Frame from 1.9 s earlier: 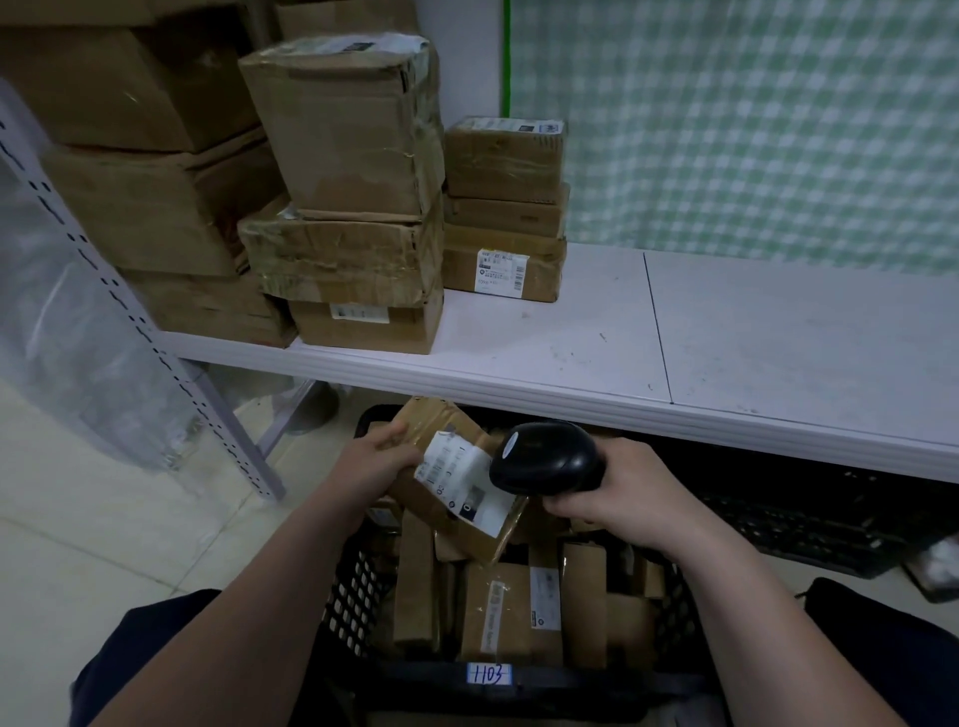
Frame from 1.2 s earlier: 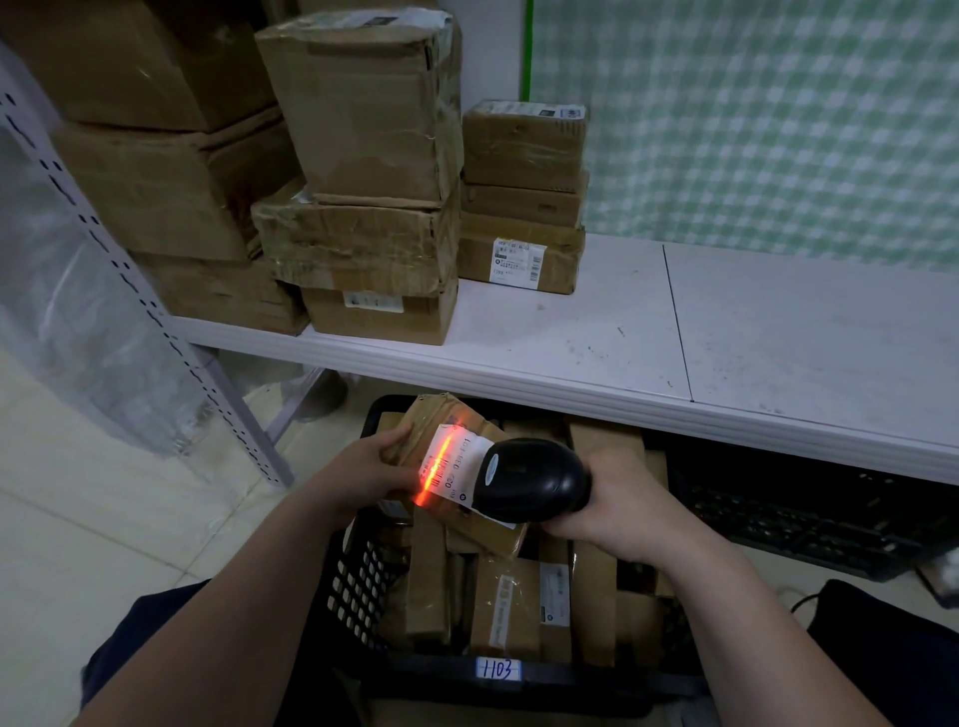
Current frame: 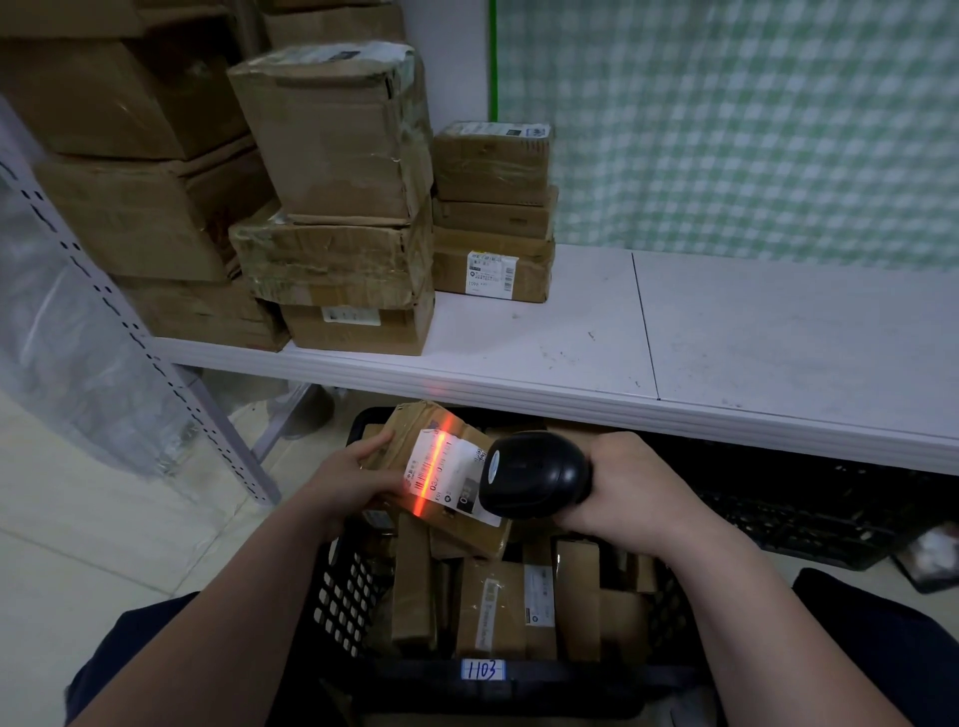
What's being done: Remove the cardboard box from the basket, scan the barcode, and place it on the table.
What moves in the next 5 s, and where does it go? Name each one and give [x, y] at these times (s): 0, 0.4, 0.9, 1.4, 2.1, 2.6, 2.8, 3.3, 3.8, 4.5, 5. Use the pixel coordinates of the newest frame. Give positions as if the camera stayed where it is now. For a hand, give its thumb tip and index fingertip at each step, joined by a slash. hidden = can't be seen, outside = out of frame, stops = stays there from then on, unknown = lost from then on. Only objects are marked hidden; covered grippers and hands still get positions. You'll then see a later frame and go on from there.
black barcode scanner: [536, 475] [580, 444] [646, 383] [727, 259] [634, 62] [589, 71] [603, 105] [536, 349] [501, 473] [504, 482] [521, 462]
brown box with white label: [444, 478] [470, 469] [497, 424] [553, 291] [545, 75] [510, 92] stops
taped box with pale green label: hidden [380, 489] [380, 489] [380, 489] [380, 489] [380, 489] [380, 489] [380, 489] [383, 463] [379, 459] [401, 488]
left hand: [425, 492]/[398, 430] [429, 476]/[419, 421] [442, 419]/[446, 408] [499, 283]/[493, 287] [491, 22]/[488, 53] [488, 103]/[442, 82] [511, 137]/[511, 117] [442, 403]/[451, 410] [398, 489]/[365, 486] [402, 479]/[343, 475] [339, 446]/[342, 453]
right hand: [551, 507]/[577, 504] [591, 489]/[611, 497] [647, 438]/[690, 433] [668, 272]/[675, 264] [602, 54]/[598, 66] [558, 68]/[558, 75] [570, 109]/[573, 107] [511, 377]/[512, 376] [483, 506]/[487, 496] [480, 507]/[486, 491] [489, 472]/[495, 460]

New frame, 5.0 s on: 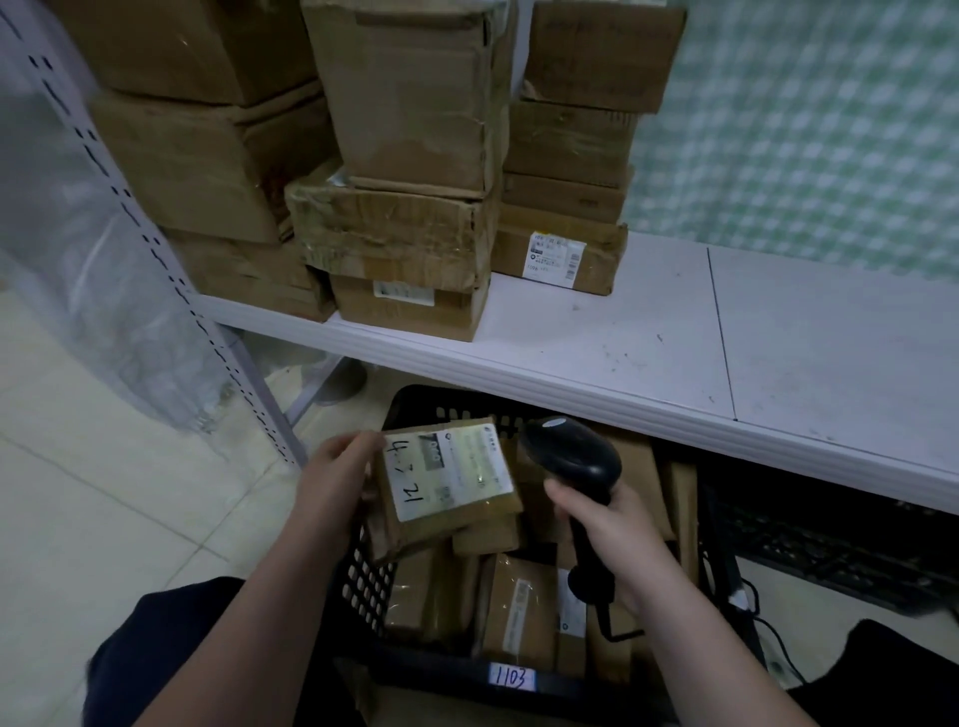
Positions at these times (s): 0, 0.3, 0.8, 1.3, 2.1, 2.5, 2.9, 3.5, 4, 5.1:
black barcode scanner: [581, 477] [620, 475] [665, 450] [634, 502] [700, 401] [704, 372] [696, 386] [677, 516] [667, 521] [721, 542]
taped box with pale green label: [444, 484] [501, 494] [499, 458] [479, 464] [559, 380] [567, 318] [570, 302] stops
box with blue handwriting on label: [640, 480] [640, 480] [640, 480] [640, 480] [640, 480] [640, 480] [640, 480] [640, 480] [627, 473] [694, 503]
left hand: [383, 433]/[384, 439] [431, 429]/[460, 457] [446, 434]/[466, 428] [427, 427]/[440, 410] [508, 341]/[513, 350] [543, 326]/[513, 275] [555, 326]/[566, 279] [569, 444]/[574, 433] [603, 479]/[586, 431] [613, 583]/[628, 530]
right hand: [544, 484]/[551, 470] [573, 482]/[585, 454] [625, 488]/[633, 476] [624, 547]/[622, 531] [671, 442]/[683, 424] [672, 408]/[690, 400] [670, 419]/[685, 415] [671, 564]/[672, 547] [668, 565]/[678, 549] [712, 591]/[715, 544]

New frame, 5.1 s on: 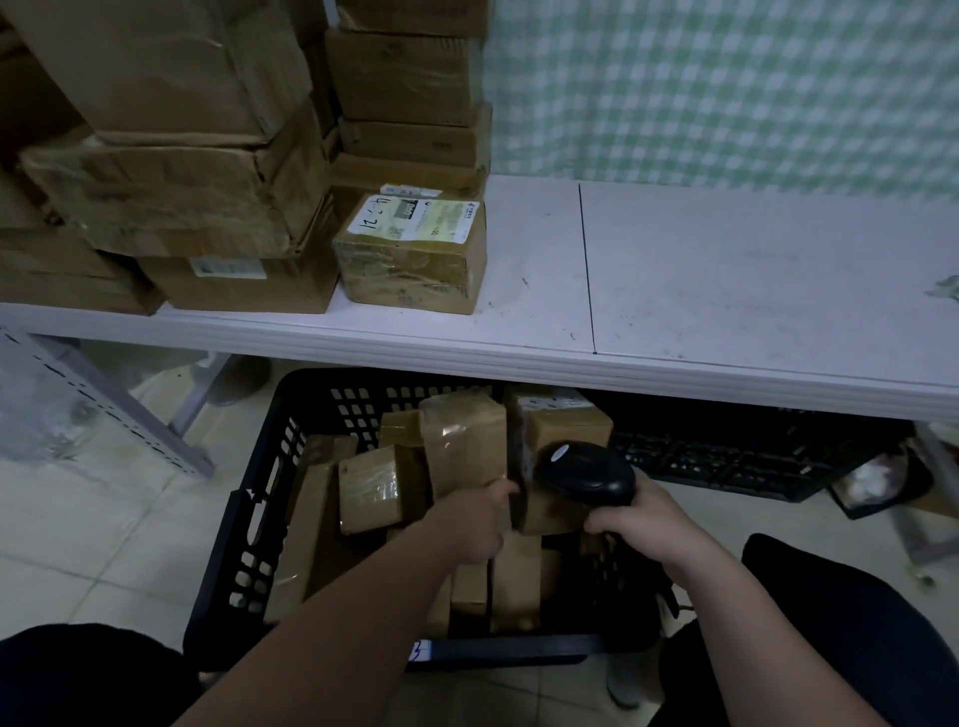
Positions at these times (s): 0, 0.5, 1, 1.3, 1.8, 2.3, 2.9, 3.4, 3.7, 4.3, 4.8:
black barcode scanner: [587, 475] [570, 472] [528, 462] [506, 456] [500, 444] [486, 421] [466, 448] [492, 388] [538, 256] outside outside
box with blue handwriting on label: [560, 442] [540, 468] [472, 484] [421, 490] [342, 460] [284, 440] [239, 422] [260, 366] [237, 221] outside outside
left hand: [505, 533]/[519, 478] [514, 471]/[512, 444] [506, 511]/[443, 432] [431, 493]/[405, 452] [323, 484]/[348, 439] [272, 478]/[276, 407] [262, 462]/[212, 406] [265, 420]/[255, 380] [223, 307]/[251, 273] outside outside
right hand: [583, 523]/[581, 478] [572, 525]/[572, 515] [528, 531]/[510, 512] [476, 503]/[472, 483] [450, 474]/[452, 451] [465, 478]/[469, 437] [431, 498]/[443, 484] [452, 436]/[456, 431] [479, 325]/[479, 309] outside outside

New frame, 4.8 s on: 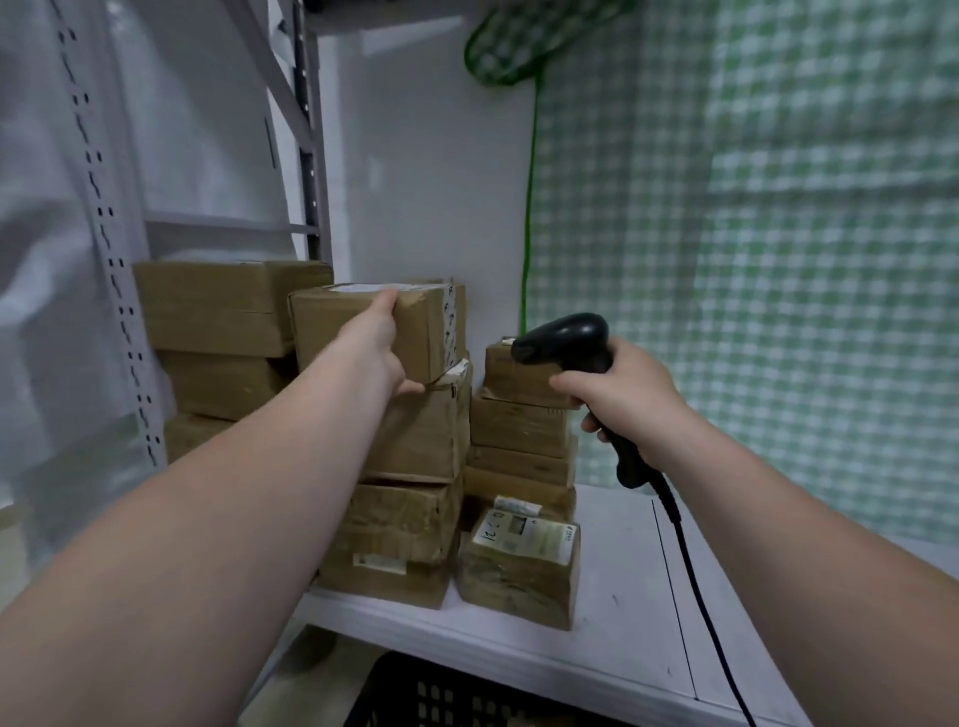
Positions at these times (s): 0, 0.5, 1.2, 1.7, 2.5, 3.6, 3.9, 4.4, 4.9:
black barcode scanner: [581, 360] [564, 392] [557, 568] outside outside [589, 714] [600, 714] [627, 699] [579, 721]
box with blue handwriting on label: [378, 330] [384, 326] [359, 336] stops
flat box with yellow-green label: outside outside outside outside outside outside outside [460, 685] [438, 667]
left hand: [407, 283]/[393, 324] [393, 330]/[365, 346] [408, 481]/[405, 469] outside outside outside/[392, 695] [377, 658]/[392, 612] [389, 680]/[377, 603] [361, 658]/[348, 599]
right hand: [552, 375]/[565, 353] [537, 407]/[548, 389] [531, 588]/[542, 578] outside outside [542, 681]/[552, 682] [543, 699]/[555, 687] [562, 714]/[577, 689] outside

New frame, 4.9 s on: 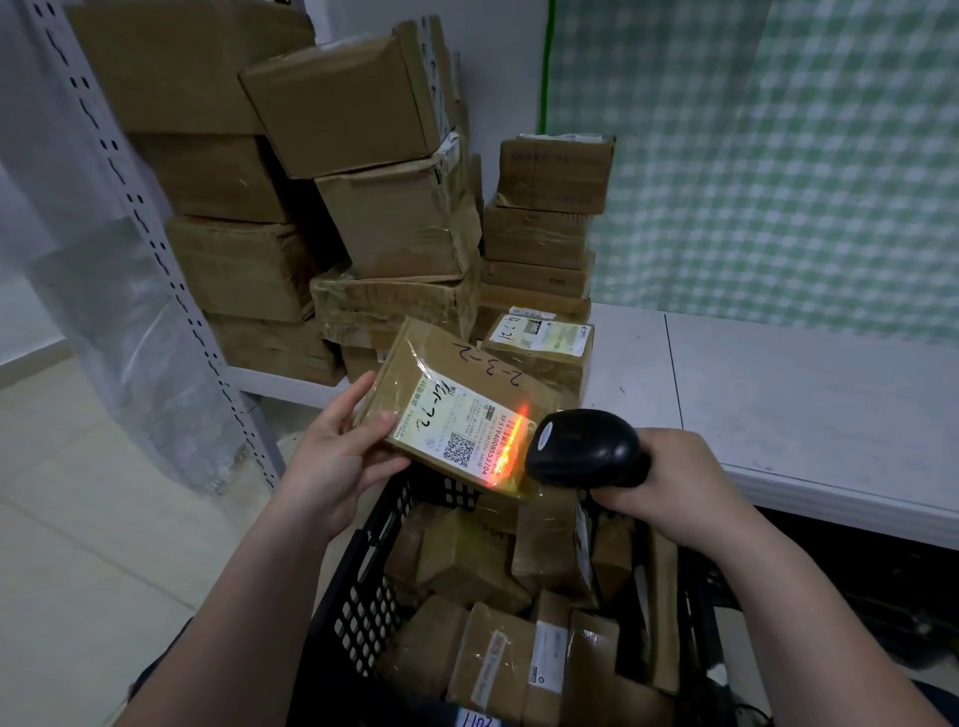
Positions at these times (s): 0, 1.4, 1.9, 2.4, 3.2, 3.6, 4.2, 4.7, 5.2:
black barcode scanner: [589, 450] [737, 212] [686, 84] [645, 100] [532, 199] [488, 217] [486, 220] [544, 279] [550, 503]
flat box with yellow-green label: [465, 409] [614, 172] [577, 104] [558, 113] [555, 122] stops
large pale cardboard box: [400, 213] [400, 213] [400, 213] [400, 213] [400, 213] [400, 213] [393, 219] [381, 213] [381, 213]
left hand: [394, 412]/[376, 372] [535, 164]/[518, 166] [515, 87]/[506, 73] [514, 116]/[500, 116] [459, 102]/[466, 56] [410, 97]/[363, 8] [401, 101]/[358, 2] [450, 234]/[460, 222] [461, 502]/[465, 489]
right hand: [593, 494]/[605, 484] [688, 201]/[694, 205] [646, 81]/[656, 83] [613, 112]/[618, 112] [498, 202]/[501, 207] [455, 213]/[446, 229] [452, 213]/[447, 228] [506, 291]/[506, 301] [537, 542]/[539, 524]

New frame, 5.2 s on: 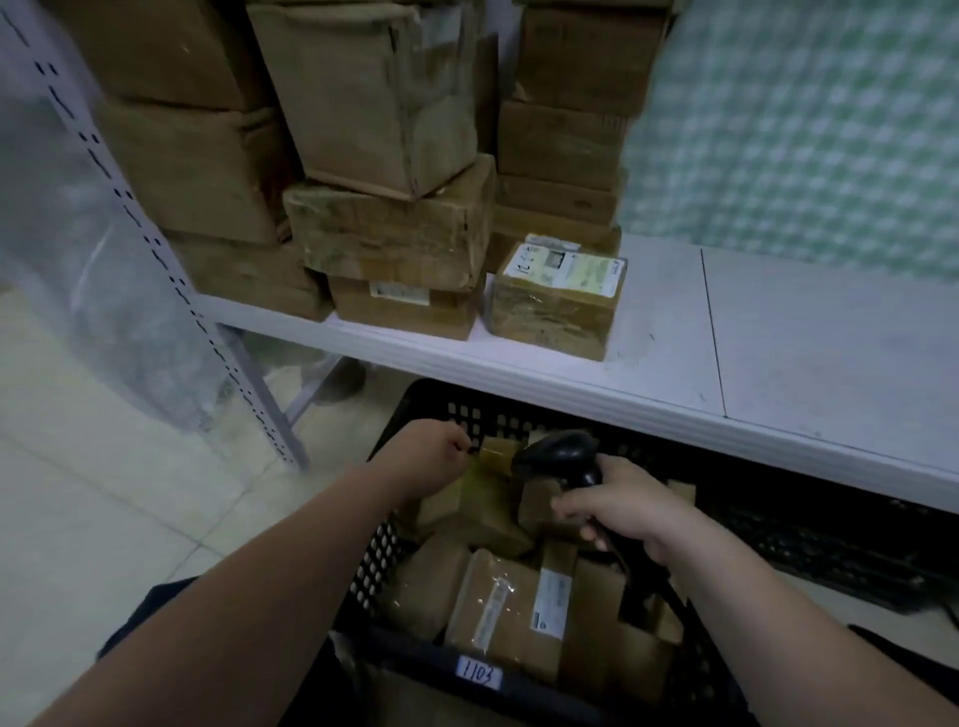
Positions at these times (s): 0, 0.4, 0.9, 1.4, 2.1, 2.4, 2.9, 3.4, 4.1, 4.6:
black barcode scanner: [569, 468] [618, 533] [647, 538] [654, 514] [670, 443] [671, 446] [742, 400] [801, 280] [761, 279] [731, 436]
small box with 032 label: [542, 502] [542, 502] [572, 465] [551, 483] [527, 431] [520, 434] [568, 358] [670, 187] [585, 176] [590, 191]
left hand: [466, 459]/[470, 443] [523, 513]/[514, 483] [589, 512]/[532, 472] [499, 480]/[503, 494] [489, 509]/[451, 441] [499, 507]/[450, 437] [519, 419]/[500, 383] [613, 195]/[619, 221] [620, 174]/[612, 187] [634, 406]/[635, 417]
right hand: [554, 511]/[555, 489] [598, 565]/[602, 548] [624, 557]/[631, 543] [630, 531]/[636, 510] [632, 439]/[625, 448] [630, 444]/[620, 455] [700, 389]/[691, 394] [759, 270]/[757, 276] [725, 275]/[720, 280] [702, 456]/[704, 460]

